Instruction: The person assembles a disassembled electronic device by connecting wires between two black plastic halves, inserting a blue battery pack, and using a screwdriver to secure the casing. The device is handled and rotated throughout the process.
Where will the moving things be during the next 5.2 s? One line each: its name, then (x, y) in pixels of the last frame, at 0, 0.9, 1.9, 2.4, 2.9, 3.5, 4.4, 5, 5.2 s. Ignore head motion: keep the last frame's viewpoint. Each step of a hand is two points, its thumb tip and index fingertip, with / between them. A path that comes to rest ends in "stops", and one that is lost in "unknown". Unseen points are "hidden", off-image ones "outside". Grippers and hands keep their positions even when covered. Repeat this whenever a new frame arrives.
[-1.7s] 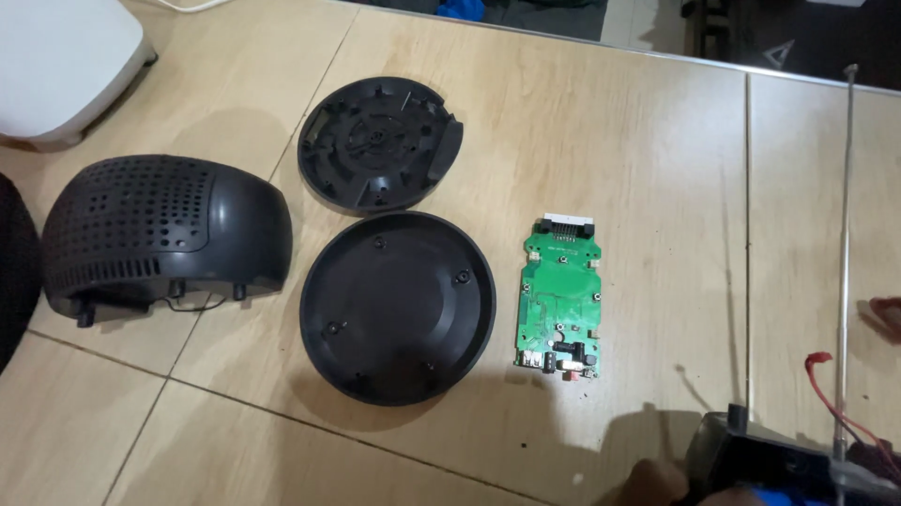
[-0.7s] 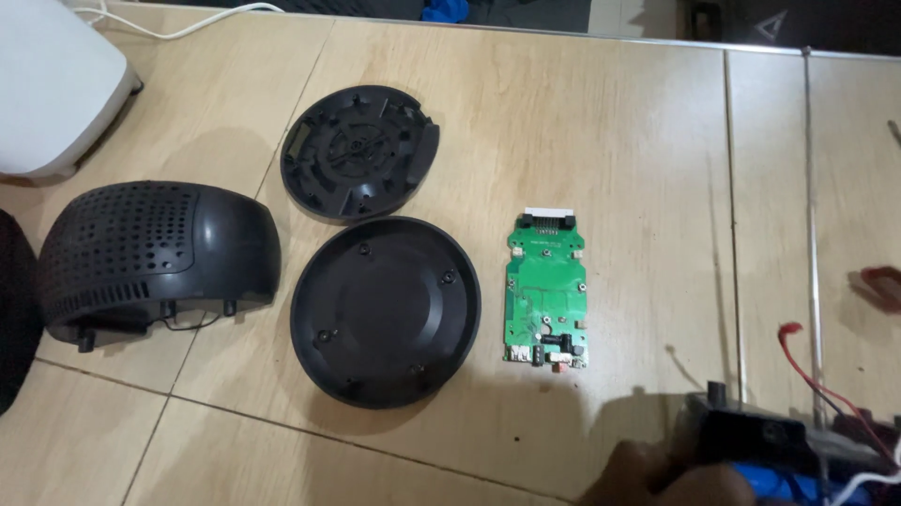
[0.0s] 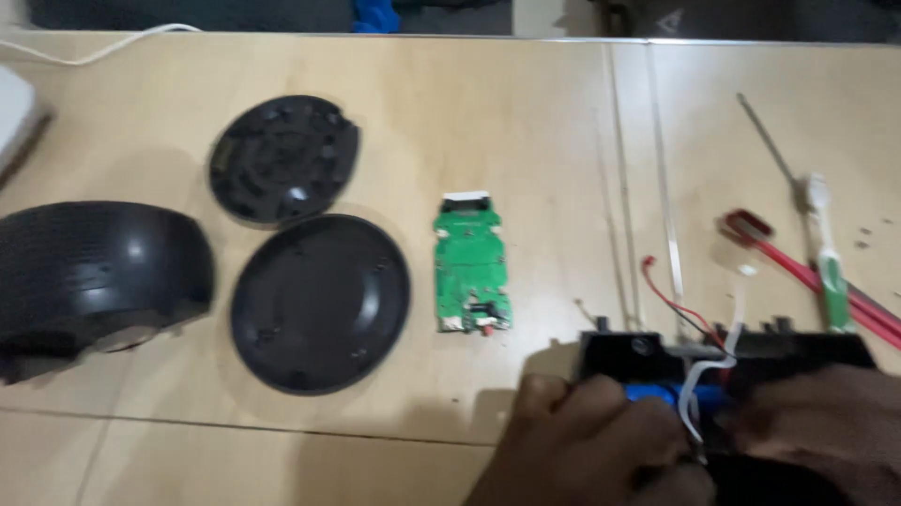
black casing half with blue battery and antenna: (725, 394) (726, 424) (745, 430) (733, 428) (740, 434) (719, 411) (691, 359) (709, 389) (661, 378)
left hand: (669, 441)/(680, 483) (665, 477)/outside (648, 486)/(669, 505) (637, 479)/(671, 502) (666, 489)/outside (669, 476)/(666, 496) (663, 409)/(691, 416) outside/(651, 415) outside/(652, 353)

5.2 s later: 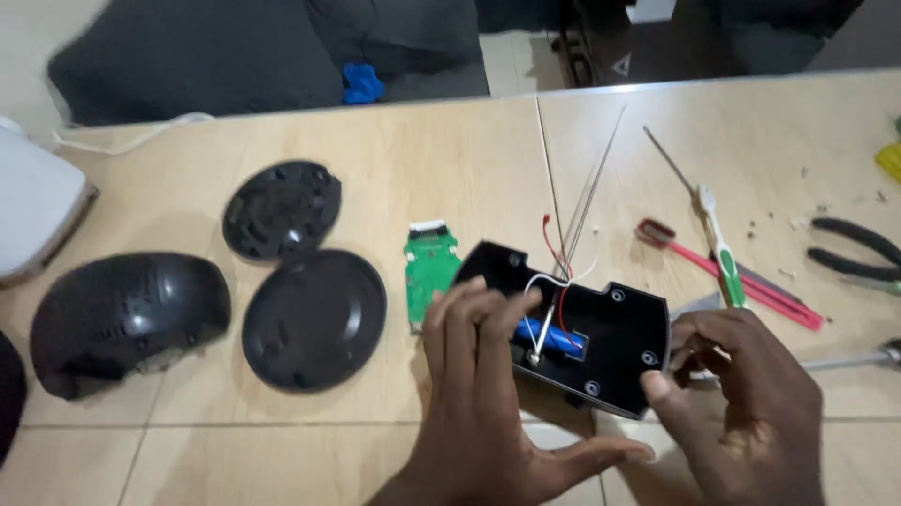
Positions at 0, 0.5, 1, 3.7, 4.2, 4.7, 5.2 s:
black casing half with blue battery and antenna: (560, 330) (567, 334) (565, 333) hidden (483, 362) stops
black perforated casing half with speaker: (129, 320) (129, 320) (129, 320) (129, 320) (8, 344) (200, 328) (442, 295)
left hand: (639, 449)/(535, 303) (623, 451)/(540, 276) (626, 452)/(548, 305) (137, 350)/(51, 203) (105, 362)/(75, 259) (267, 382)/(190, 197) (271, 382)/(359, 203)
right hand: (654, 373)/(670, 343) (643, 388)/(684, 350) (637, 379)/(660, 320) unknown

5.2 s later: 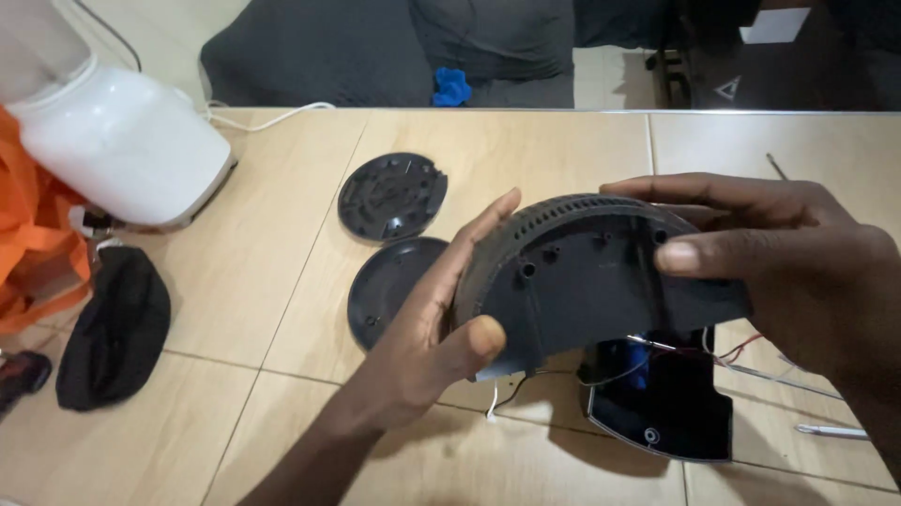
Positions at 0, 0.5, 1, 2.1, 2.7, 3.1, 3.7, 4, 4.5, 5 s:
black casing half with blue battery and antenna: (657, 387) (657, 387) (657, 387) (678, 338) (671, 321) (649, 309) (642, 334) (642, 334) (736, 269) (748, 244)
black perforated casing half with speaker: (598, 284) (563, 284) (538, 272) (576, 200) (559, 194) (578, 202) (611, 206) (594, 207) (569, 220) (610, 400)
left hand: (491, 325)/(515, 195) (423, 235)/(551, 276) (419, 232)/(532, 268) (499, 209)/(573, 237) (470, 202)/(531, 199) (468, 195)/(560, 236) (532, 244)/(555, 203) (501, 225)/(566, 233) (451, 185)/(519, 197) (528, 309)/(568, 358)
right hand: (675, 251)/(610, 194) (654, 205)/(669, 225) (670, 257)/(657, 206) (746, 308)/(751, 268) (758, 295)/(767, 256) (753, 262)/(745, 262) (639, 249)/(597, 282) (664, 249)/(630, 280) (706, 364)/(639, 311) (877, 331)/(814, 315)

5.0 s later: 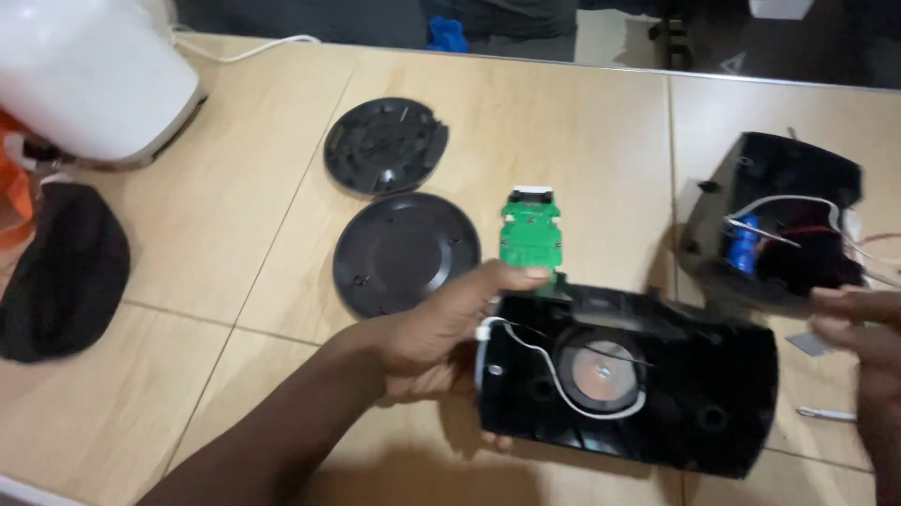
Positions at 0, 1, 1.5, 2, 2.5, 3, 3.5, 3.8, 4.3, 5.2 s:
black perforated casing half with speaker: (626, 382) (637, 394) (628, 396) (608, 395) (611, 393) (617, 395) (622, 390) (605, 398) stops
left hand: (543, 280)/(579, 334) (554, 393)/(573, 326) (577, 261)/(566, 272) (599, 283)/(608, 311) (573, 292)/(571, 319) (555, 277)/(558, 295) (543, 263)/(545, 280) (583, 313)/(580, 320) (561, 269)/(591, 302) (575, 320)/(580, 301)
right hand: (891, 317)/(824, 297) (664, 348)/(655, 335) (648, 374)/(621, 332) (653, 399)/(623, 364) (631, 354)/(638, 335) (646, 364)/(674, 310) (646, 364)/(680, 311) (622, 375)/(617, 334) (629, 368)/(613, 345) (610, 386)/(594, 356)

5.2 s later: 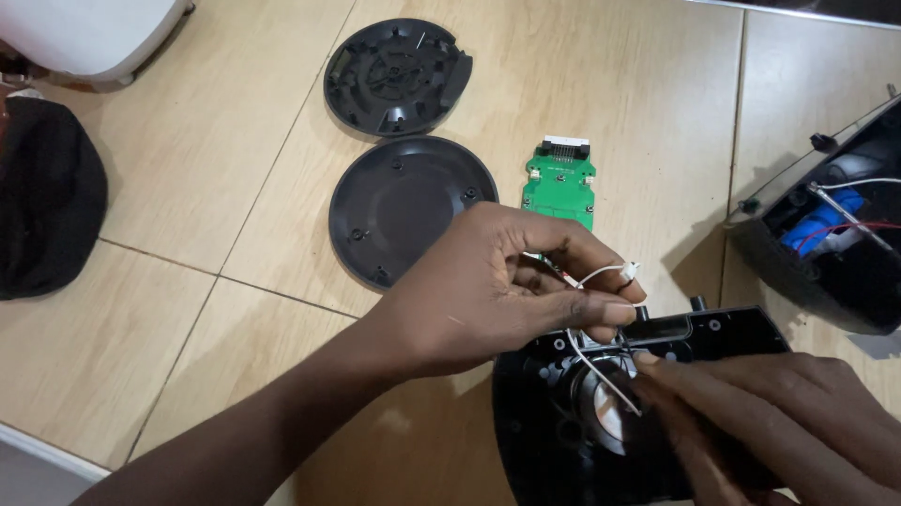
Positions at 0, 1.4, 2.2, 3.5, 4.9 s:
black perforated casing half with speaker: (641, 410) (632, 414) (638, 411) (638, 431) (640, 430)
left hand: (625, 317)/(629, 293) (611, 308)/(582, 339) (580, 311)/(524, 318) (605, 273)/(615, 320) (642, 348)/(618, 343)
right hand: (653, 396)/(637, 359) (656, 396)/(624, 378) (654, 403)/(626, 364) (652, 386)/(653, 379) (646, 403)/(643, 391)

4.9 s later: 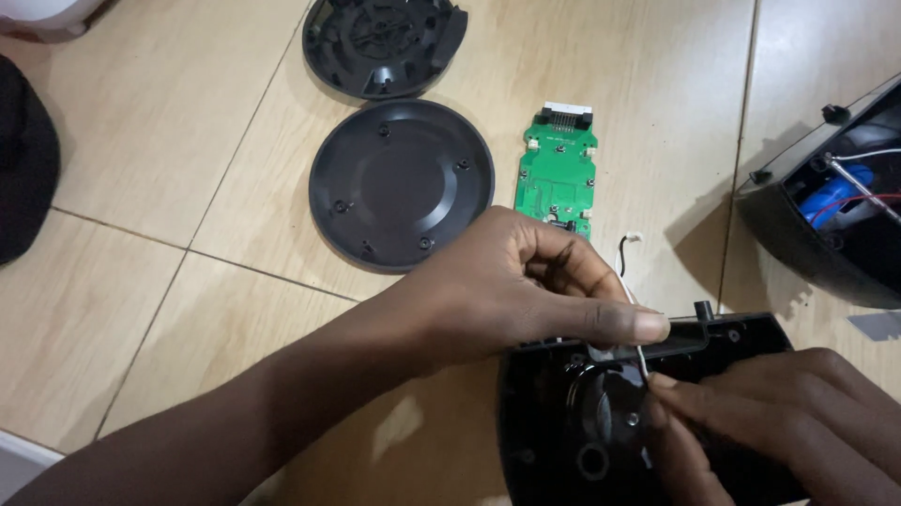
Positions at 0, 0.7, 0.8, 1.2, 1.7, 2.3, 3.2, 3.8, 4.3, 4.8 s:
black casing half with blue battery and antenna: (833, 197) (833, 197) (833, 197) (833, 197) (833, 197) (839, 185) (791, 218) (736, 271) (742, 284) (733, 298)
black perforated casing half with speaker: (648, 419) (651, 428) (648, 432) (616, 396) (646, 382) (653, 406) (617, 404) (530, 161) (554, 117) (569, 178)
left hand: (656, 333)/(626, 327) (644, 330)/(602, 332) (644, 332)/(598, 334) (632, 358)/(590, 300) (624, 330)/(598, 360) (619, 351)/(592, 358) (594, 397)/(576, 315) (484, 123)/(496, 143) (516, 91)/(546, 75) (596, 197)/(542, 109)
right hand: (652, 389)/(649, 377) (673, 414)/(637, 368) (682, 411)/(636, 373) (615, 408)/(612, 369) (639, 376)/(636, 354) outside outside outside/(857, 187) (874, 435)/(861, 197) (864, 319)/(847, 287)

